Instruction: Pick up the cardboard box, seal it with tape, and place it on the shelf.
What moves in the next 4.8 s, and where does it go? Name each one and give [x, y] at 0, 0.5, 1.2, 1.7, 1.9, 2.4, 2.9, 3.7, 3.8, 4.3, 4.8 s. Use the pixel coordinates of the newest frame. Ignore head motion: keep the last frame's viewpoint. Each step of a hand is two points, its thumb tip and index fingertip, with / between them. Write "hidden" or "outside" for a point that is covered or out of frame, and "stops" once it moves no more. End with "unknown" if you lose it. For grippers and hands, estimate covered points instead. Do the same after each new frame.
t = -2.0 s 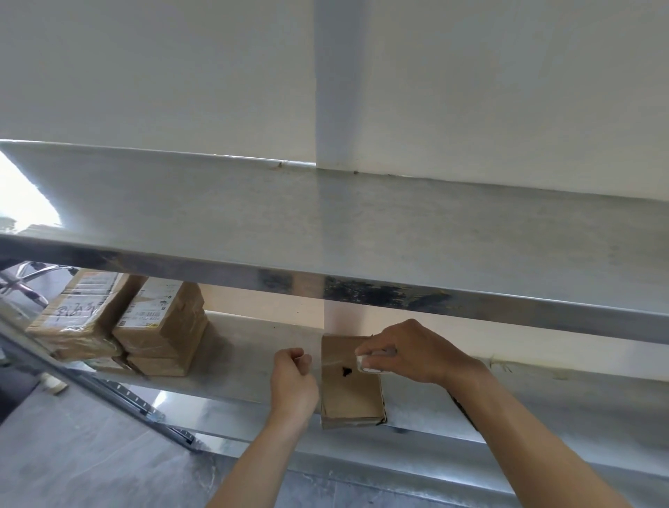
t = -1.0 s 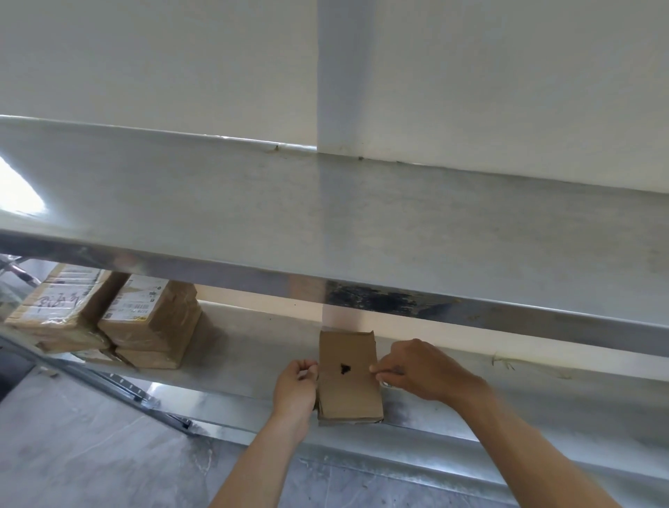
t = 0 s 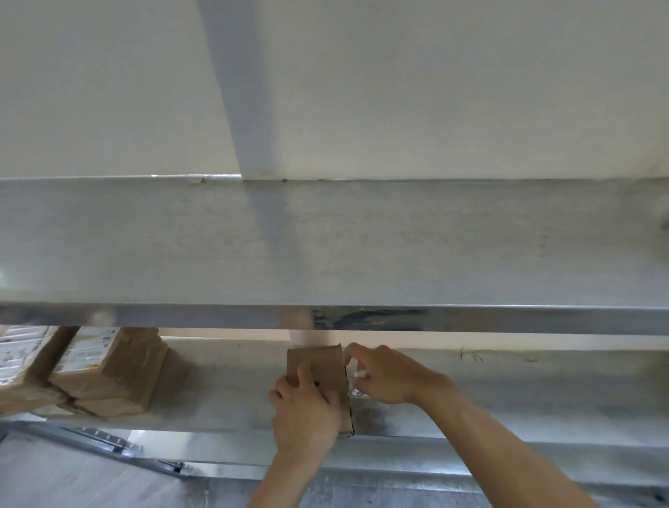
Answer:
cardboard box with triangular hole: [320, 388] [321, 386] [300, 388] [295, 389] [290, 391] [281, 389] [290, 390] [302, 392] [301, 392] [305, 387] [307, 389]
roll of clear tape: [361, 390] [366, 388] [368, 385] [346, 388] [337, 388] [318, 393] [349, 389] [349, 391] [348, 392] [355, 391] [360, 389]
left hand: [325, 387]/[304, 363] [364, 398]/[303, 364] [330, 398]/[273, 372] [310, 403]/[289, 374] [299, 398]/[275, 379] [322, 394]/[258, 349] [302, 401]/[249, 351] [295, 410]/[273, 367] [292, 406]/[274, 354] [347, 390]/[274, 353] [322, 391]/[275, 349]
right hand: [356, 378]/[346, 368] [354, 376]/[373, 387] [348, 368]/[374, 379] [324, 372]/[350, 381] [313, 372]/[342, 380] [307, 377]/[328, 389] [324, 376]/[356, 382] [324, 381]/[349, 385] [322, 381]/[348, 386] [341, 377]/[363, 384] [337, 372]/[364, 382]

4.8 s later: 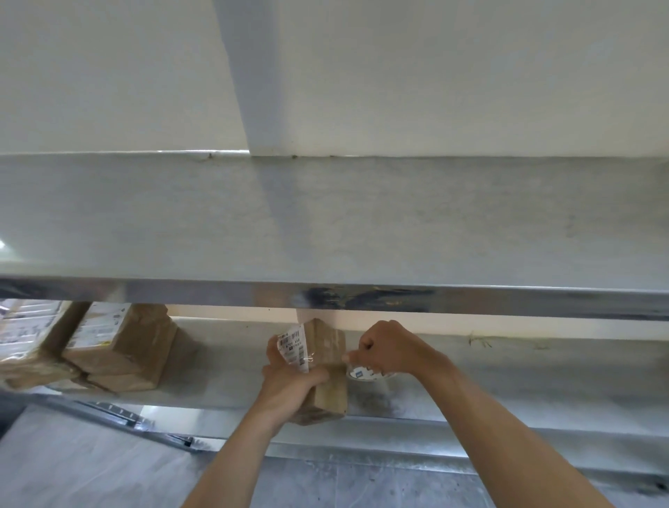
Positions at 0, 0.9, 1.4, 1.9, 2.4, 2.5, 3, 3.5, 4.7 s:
cardboard box with triangular hole: [315, 371] [299, 373] [301, 369] [298, 371] [312, 368] [308, 369] [303, 370] [315, 371] [311, 392]
roll of clear tape: [367, 372] [348, 374] [345, 372] [353, 372] [371, 370] [364, 371] [352, 372] [363, 371] [386, 354]
left hand: [329, 373]/[283, 331] [315, 361]/[287, 332] [329, 368]/[272, 328] [315, 376]/[277, 333] [314, 379]/[282, 346] [309, 381]/[287, 351] [321, 352]/[281, 334] [331, 353]/[308, 326] [378, 350]/[368, 362]
right hand: [345, 354]/[371, 365] [323, 358]/[352, 370] [331, 359]/[351, 368] [326, 358]/[359, 362] [335, 358]/[370, 358] [330, 361]/[364, 361] [328, 359]/[348, 367] [354, 364]/[368, 368] [393, 343]/[391, 323]

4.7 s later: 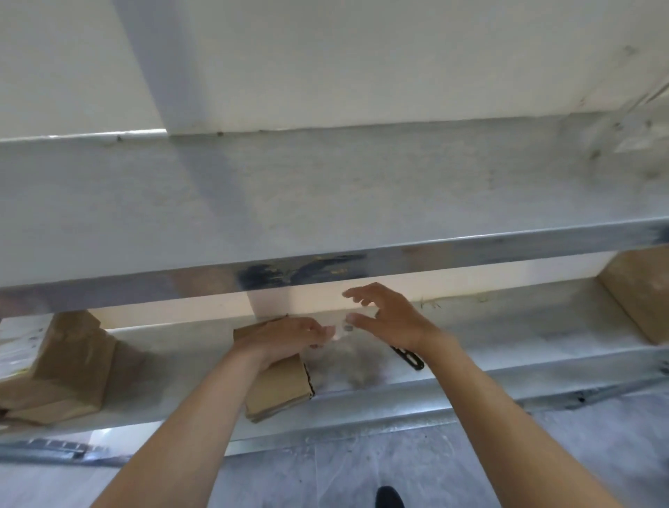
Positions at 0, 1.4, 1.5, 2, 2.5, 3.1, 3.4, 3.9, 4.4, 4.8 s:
roll of clear tape: [344, 329] [342, 323] [342, 323] [341, 324] [340, 320] [342, 323] [336, 327] [349, 333] [341, 337] [332, 346]
black thread snips: [407, 355] [312, 369] [310, 367] [310, 362] [316, 367] [404, 352] stops
left hand: [336, 326]/[328, 340] [326, 323]/[327, 340] [328, 323]/[328, 340] [325, 324]/[327, 339] [324, 319]/[327, 336] [327, 319]/[329, 336] [320, 331]/[325, 334] [320, 343]/[306, 333] [305, 339]/[313, 350] [291, 343]/[291, 354]
right hand: [349, 317]/[346, 298] [320, 374]/[318, 391] [318, 371]/[316, 389] [316, 365]/[314, 380] [320, 370]/[321, 396] [355, 349]/[365, 295] [338, 326]/[330, 317] [353, 337]/[348, 325] [347, 339]/[344, 335] [334, 353]/[332, 343]

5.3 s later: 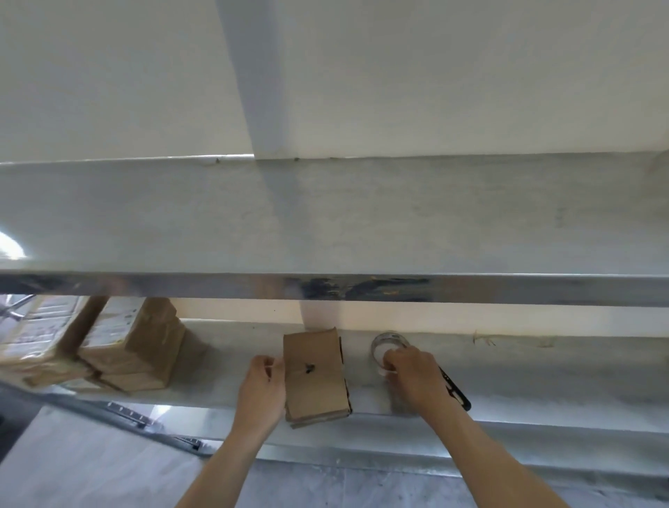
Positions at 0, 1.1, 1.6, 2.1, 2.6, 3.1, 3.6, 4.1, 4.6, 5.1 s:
cardboard box with triangular hole: [316, 377] [287, 376] [256, 390] [271, 407] [548, 503] outside outside outside outside outside
left hand: [277, 355]/[281, 366] [288, 378]/[273, 351] [263, 374]/[244, 347] [282, 396]/[267, 354] [488, 445]/[492, 413] outside outside outside outside outside
right hand: [390, 369]/[385, 363] [334, 370]/[335, 354] [312, 377]/[324, 382] [335, 396]/[345, 412] [588, 499]/[610, 467] outside outside outside outside outside

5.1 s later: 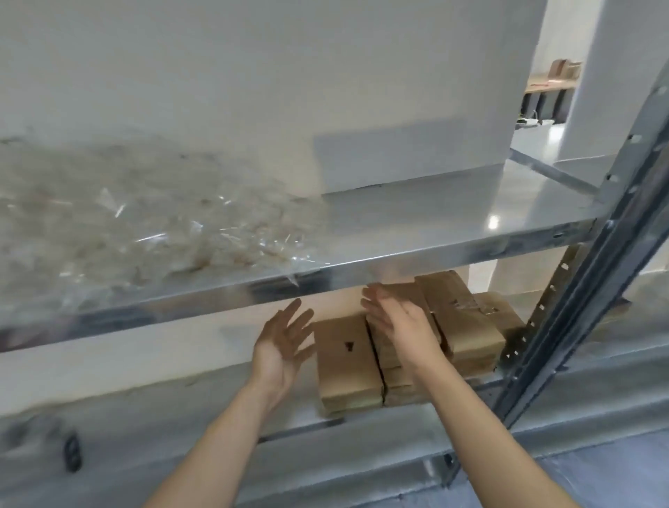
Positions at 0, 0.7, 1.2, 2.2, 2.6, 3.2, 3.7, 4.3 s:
left hand: [285, 314]/[302, 303] outside outside outside outside outside outside outside
right hand: [375, 291]/[363, 294] outside outside outside outside outside outside outside

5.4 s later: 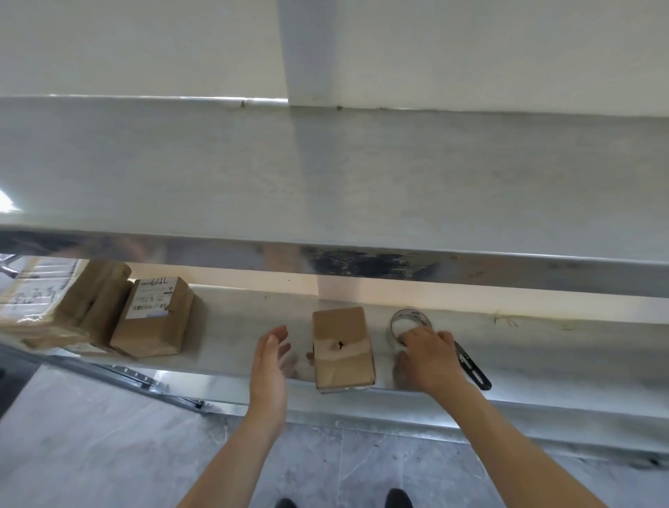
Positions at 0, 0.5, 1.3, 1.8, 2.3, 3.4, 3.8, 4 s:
roll of clear tape: [410, 328] [389, 314] [381, 327] [398, 342] [388, 349] [388, 355] [395, 355] [401, 352]
left hand: [274, 336]/[287, 327] [363, 317]/[350, 279] [308, 319]/[310, 335] [304, 342]/[308, 354] [315, 350]/[313, 356] [358, 343]/[322, 334] [378, 369]/[309, 321] [370, 358]/[304, 322]
right hand: [403, 352]/[398, 339] [389, 332]/[388, 329] [359, 312]/[390, 325] [370, 332]/[397, 336] [364, 338]/[392, 346] [368, 340]/[396, 351] [382, 336]/[407, 349] [384, 340]/[408, 349]

